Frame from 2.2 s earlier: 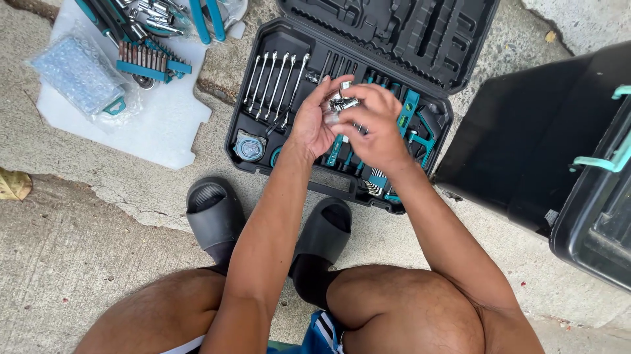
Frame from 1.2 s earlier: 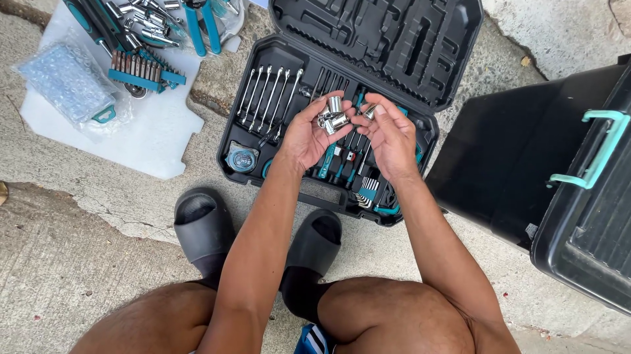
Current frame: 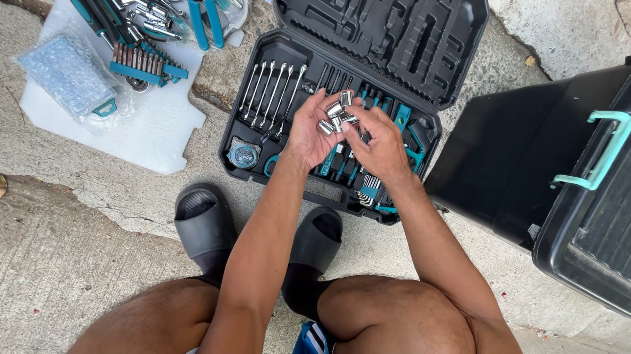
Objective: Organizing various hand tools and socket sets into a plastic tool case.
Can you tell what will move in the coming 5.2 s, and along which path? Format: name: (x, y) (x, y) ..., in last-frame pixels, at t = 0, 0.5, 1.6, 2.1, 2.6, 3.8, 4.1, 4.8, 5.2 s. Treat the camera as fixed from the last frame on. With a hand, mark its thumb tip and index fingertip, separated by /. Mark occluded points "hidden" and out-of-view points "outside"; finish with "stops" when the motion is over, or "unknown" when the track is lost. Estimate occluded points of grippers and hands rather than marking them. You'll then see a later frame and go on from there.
chrome socket: hidden hidden hidden hidden hidden (345, 98) (381, 51) (384, 57) (383, 56)
left hand: (319, 89)/(351, 91) (331, 106)/(340, 104) (318, 92)/(328, 90) (315, 93)/(327, 90) (336, 103)/(340, 93) (333, 101)/(338, 98) stops
right hand: (343, 129)/(346, 108) (325, 127)/(328, 118) (372, 57)/(369, 50) (363, 60)/(369, 57) (346, 119)/(343, 92) (346, 105)/(346, 97) (388, 49)/(390, 55) (382, 68)/(381, 64) (378, 70)/(383, 52)

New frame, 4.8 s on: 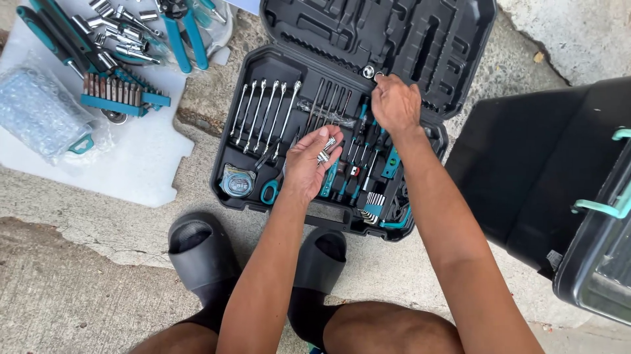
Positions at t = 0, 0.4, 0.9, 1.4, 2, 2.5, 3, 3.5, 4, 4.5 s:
handful of chrome sockets: (326, 150) (326, 152) (327, 150) (329, 153) (334, 154) (335, 156) (331, 150) (333, 150) (348, 159) (347, 182)
chrome socket: hidden hidden hidden (395, 143) (381, 138) (379, 138) (389, 79) (390, 75) (389, 104) (389, 104)
chrome socket: hidden hidden hidden hidden hidden hidden hidden hidden (365, 143) (373, 183)
left hand: (324, 131)/(331, 127) (325, 133)/(334, 130) (319, 130)/(337, 131) (323, 139)/(341, 127) (334, 145)/(345, 129) (335, 147)/(347, 130) (331, 140)/(340, 126) (334, 142)/(342, 127) (352, 142)/(361, 125) (360, 160)/(371, 155)
right hand: (378, 89)/(377, 84) (375, 91)/(378, 71) (374, 95)/(373, 73) (410, 138)/(384, 128) (394, 137)/(377, 120) (392, 135)/(373, 121) (390, 80)/(395, 68) (373, 86)/(383, 73) (385, 139)/(370, 123) (379, 197)/(371, 173)

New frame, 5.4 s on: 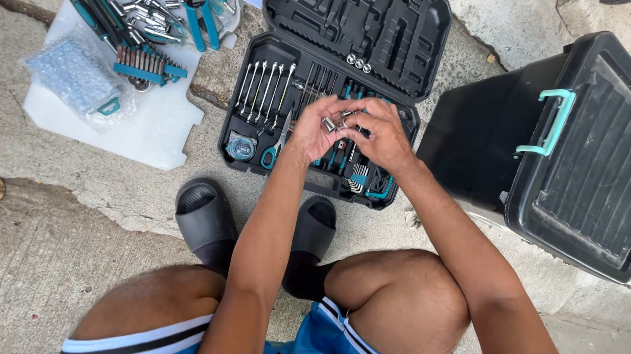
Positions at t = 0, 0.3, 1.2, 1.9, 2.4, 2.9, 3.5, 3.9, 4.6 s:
handful of chrome sockets: (330, 124) (343, 118) (330, 117) hidden hidden hidden hidden hidden hidden
chrome socket: (346, 115) (388, 70) hidden (377, 63) stops
chrome socket: hidden hidden hidden (329, 120) (335, 114) (399, 74) (391, 74) (382, 73) (382, 73)
chrome socket: hidden hidden hidden (348, 99) (349, 100) (330, 107) (331, 109) (338, 110) (340, 114)
left hand: (331, 96)/(354, 103) (339, 113)/(346, 106) (319, 95)/(338, 102) (327, 96)/(348, 91) (333, 104)/(348, 92) (321, 109)/(327, 98) (322, 109)/(330, 105) (328, 107)/(338, 100) (336, 116)/(340, 114)
right hand: (343, 137)/(346, 121) (391, 68)/(392, 63) (368, 79)/(374, 66) (338, 137)/(345, 118) (341, 121)/(340, 111) (400, 79)/(402, 70) (375, 85)/(380, 76) (350, 118)/(352, 97) (343, 122)/(342, 111)

